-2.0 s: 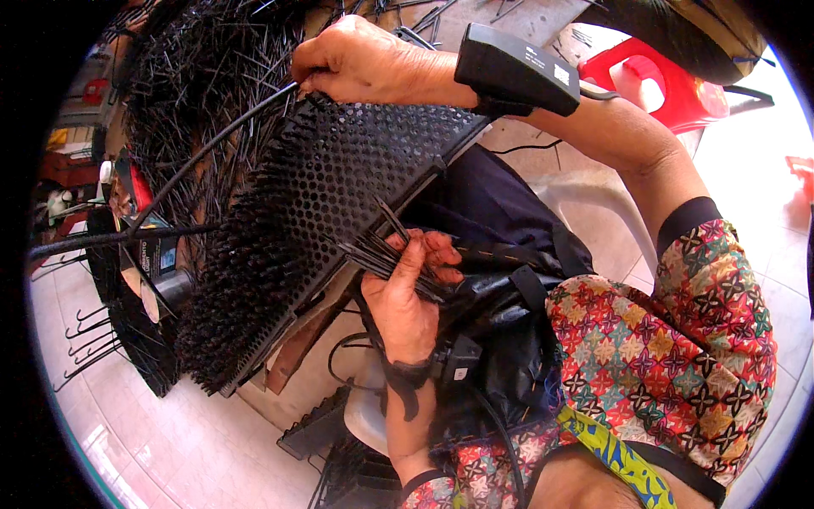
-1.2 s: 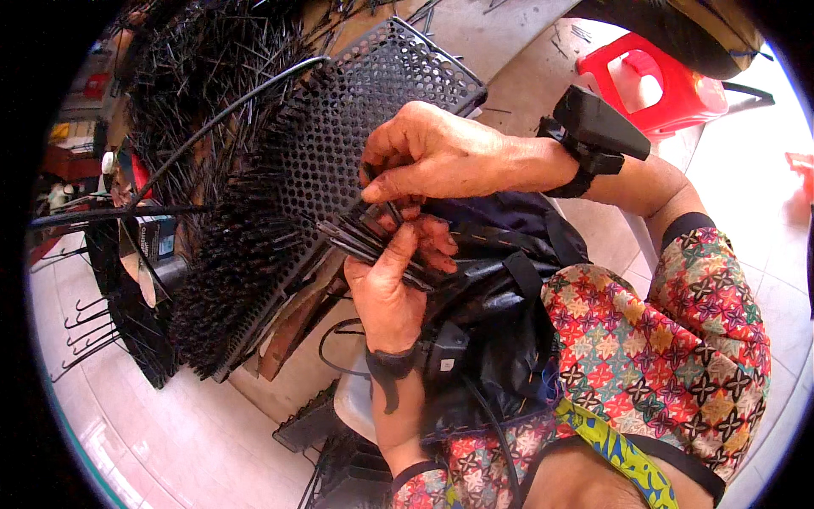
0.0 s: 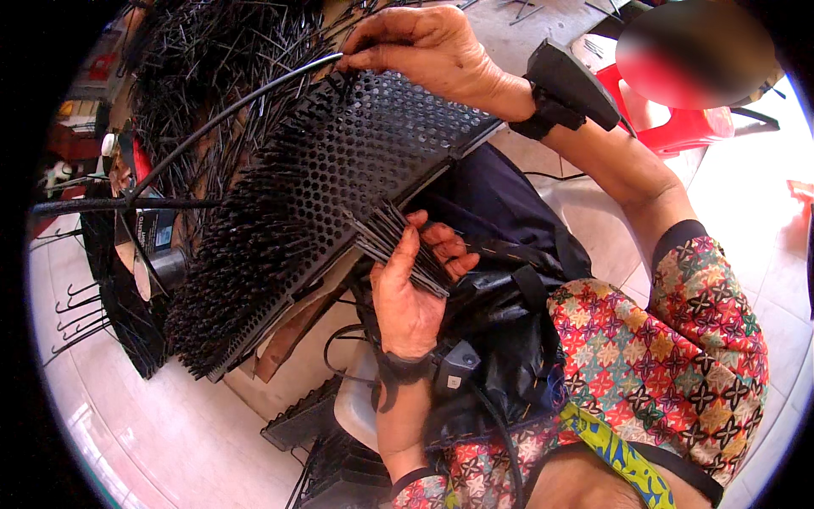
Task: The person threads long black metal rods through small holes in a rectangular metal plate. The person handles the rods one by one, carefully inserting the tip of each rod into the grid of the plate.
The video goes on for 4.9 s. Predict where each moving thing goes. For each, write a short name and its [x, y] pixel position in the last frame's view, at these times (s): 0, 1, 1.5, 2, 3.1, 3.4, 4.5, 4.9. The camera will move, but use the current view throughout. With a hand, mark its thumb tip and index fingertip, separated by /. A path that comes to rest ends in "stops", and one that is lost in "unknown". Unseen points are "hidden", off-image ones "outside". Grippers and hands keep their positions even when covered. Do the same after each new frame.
few thin black metal rods: hidden hidden [406, 222] [392, 142] [319, 114] [339, 137] [290, 112] [289, 111]
left hand: [404, 234]/[421, 216] [408, 237]/[426, 219] [422, 238]/[432, 220] [406, 236]/[415, 222] [409, 234]/[420, 221] [411, 233]/[419, 220] [414, 236]/[420, 217] [400, 235]/[424, 217]
right hand: [353, 63]/[346, 48] [329, 97]/[338, 67] [405, 215]/[414, 209] [383, 90]/[381, 82] [339, 118]/[330, 102] [369, 138]/[358, 135] [307, 107]/[291, 95] [300, 108]/[300, 94]

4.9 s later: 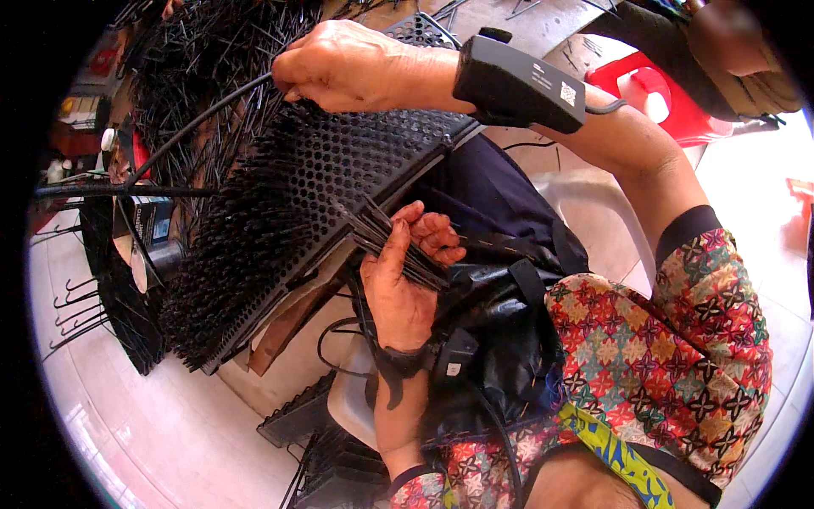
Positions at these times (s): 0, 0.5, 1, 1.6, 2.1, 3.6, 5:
bundle of black metal rods: [394, 247] [396, 246] [388, 251] [376, 250] [384, 245] [385, 248] [389, 258]
few thin black metal rods: hidden hidden [377, 227] [309, 93] [292, 125] [268, 154] hidden
left hand: [393, 224]/[418, 207] [394, 225]/[420, 207] [405, 226]/[424, 211] [381, 225]/[398, 210] [389, 223]/[407, 208] [386, 221]/[407, 206] [393, 223]/[415, 208]
right hand: [295, 98]/[296, 84] [274, 111]/[280, 91] [376, 219]/[380, 203] [307, 82]/[301, 73] [298, 117]/[292, 109] [278, 153]/[288, 128] [414, 122]/[410, 116]

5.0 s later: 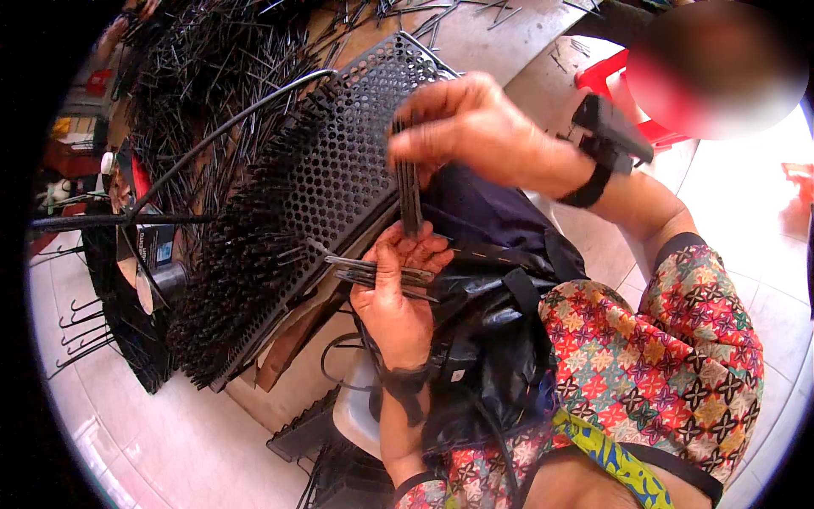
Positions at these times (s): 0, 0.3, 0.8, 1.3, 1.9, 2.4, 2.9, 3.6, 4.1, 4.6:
bundle of black metal rods: [382, 277] [389, 277] [390, 277] [390, 275] [390, 274] [389, 274] [390, 275] [404, 264] [405, 259] [417, 266]
few thin black metal rods: [407, 181] [382, 54] [371, 38] [373, 38] [375, 44] [360, 64] [335, 78] [351, 72] stops
left hand: [383, 244]/[405, 227] [389, 245]/[409, 229] [389, 247]/[408, 232] [389, 248]/[408, 233] [391, 245]/[409, 230] [390, 247]/[411, 233] [390, 249]/[409, 233] [406, 241]/[425, 220] [406, 237]/[426, 214] [426, 244]/[460, 238]
right hand: [396, 146]/[393, 139] [383, 21]/[383, 15] [373, 11]/[374, 0] [375, 14]/[376, 4] [375, 20]/[375, 11] [354, 56]/[346, 40] [325, 73]/[319, 61] [333, 60]/[331, 54] [335, 67]/[364, 52] [388, 235]/[394, 224]

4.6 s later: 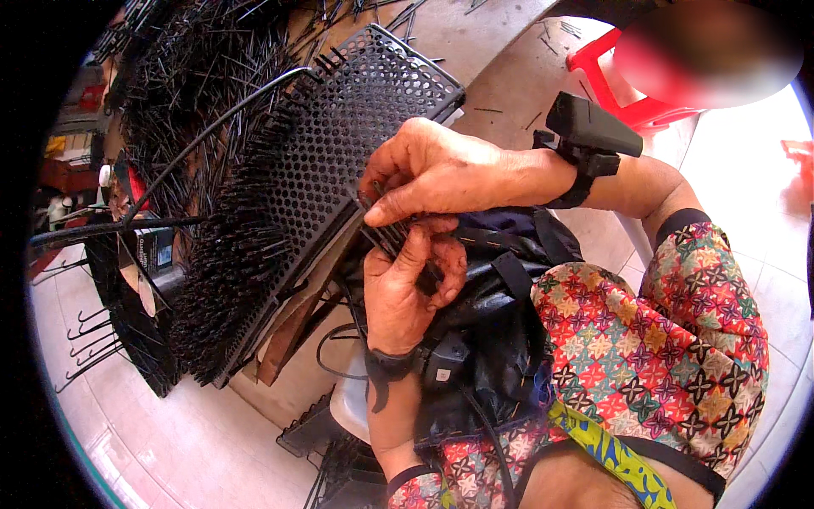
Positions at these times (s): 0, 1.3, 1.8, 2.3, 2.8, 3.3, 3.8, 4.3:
bundle of black metal rods: [404, 252] [395, 258] [401, 254] [408, 252] [419, 237] [405, 247] [413, 240] [411, 235]
few thin black metal rods: [379, 214] [346, 52] [342, 53] hidden hidden hidden hidden hidden
thin black metal rod: hidden hidden hidden hidden [400, 203] [381, 19] [370, 34] [368, 41]
left hand: [411, 229]/[448, 222] [389, 236]/[418, 232] [396, 230]/[428, 227] [400, 223]/[433, 220] [429, 222]/[462, 221] [404, 228]/[415, 204] [401, 220]/[426, 195] [411, 219]/[433, 191]
right hand: [372, 222]/[381, 211] [338, 42]/[336, 27] [336, 44]/[342, 35] [328, 49]/[345, 37] [373, 179]/[368, 177] outside [366, 15]/[360, 7] [390, 153]/[387, 131]

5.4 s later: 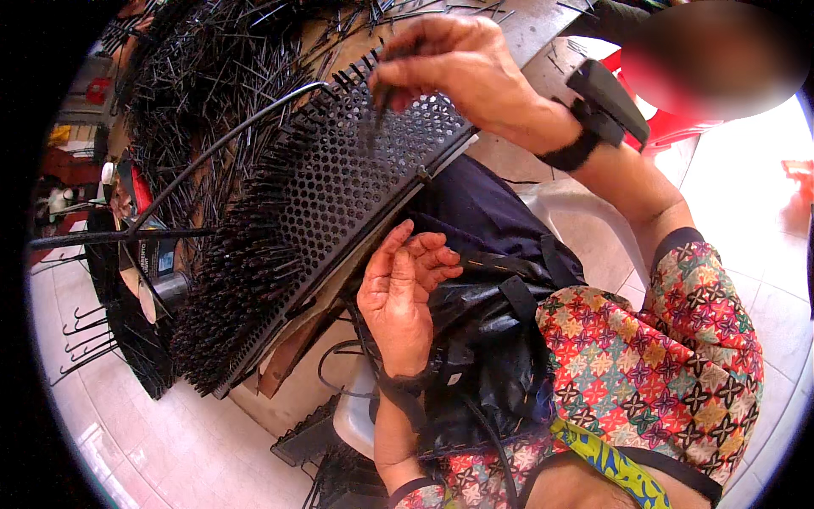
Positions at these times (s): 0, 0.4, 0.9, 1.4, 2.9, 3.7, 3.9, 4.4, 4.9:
bundle of black metal rods: [380, 104] [354, 68] [344, 79] [343, 77] [313, 99] hidden hidden hidden hidden
left hand: [402, 249]/[413, 225] [226, 470]/[151, 403] outside outside/[269, 489] [265, 508]/[208, 425] [372, 347]/[353, 307] [374, 343]/[359, 304] [272, 281]/[260, 223] [161, 80]/[169, 77]
right hand: [384, 73]/[382, 61] [356, 48]/[353, 32] [346, 54]/[339, 42] [344, 55]/[336, 42] [308, 93]/[294, 82] [319, 96]/[307, 86] [321, 96]/[313, 82] [315, 54]/[331, 33] [472, 17]/[476, 13]

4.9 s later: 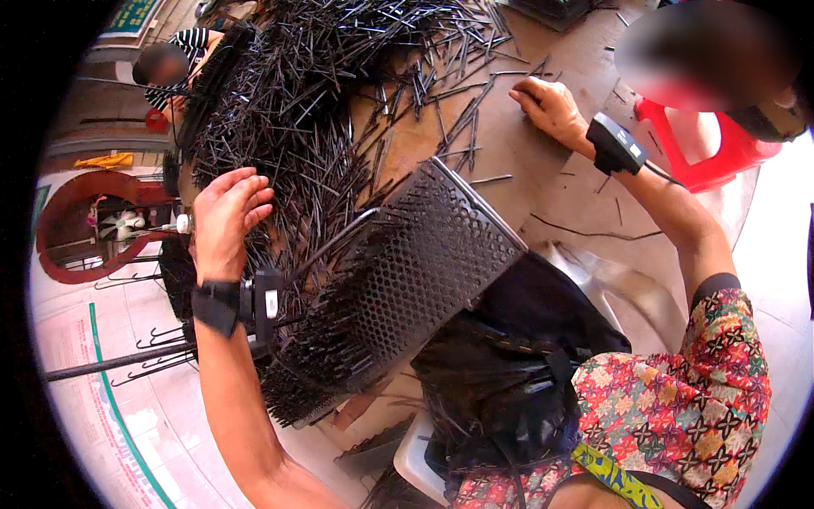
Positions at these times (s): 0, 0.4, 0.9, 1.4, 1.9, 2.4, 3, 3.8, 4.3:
handful of black metal rods: hidden hidden hidden hidden hidden [339, 206] [333, 196] [337, 136] [345, 124]
left hand: [251, 175]/[255, 167] [310, 180]/[294, 193] [336, 163]/[308, 188] [332, 168]/[309, 186] [316, 253]/[315, 218] [355, 236]/[318, 180] [330, 220]/[319, 204] [310, 148]/[314, 137] [313, 145]/[324, 118]
right hand: [514, 94]/[517, 88] [527, 129]/[529, 122] [534, 129]/[536, 121] [533, 125]/[534, 117] [528, 121]/[530, 115] [531, 118]/[531, 111] [525, 111]/[525, 105] [365, 125]/[369, 77] [403, 122]/[391, 108]

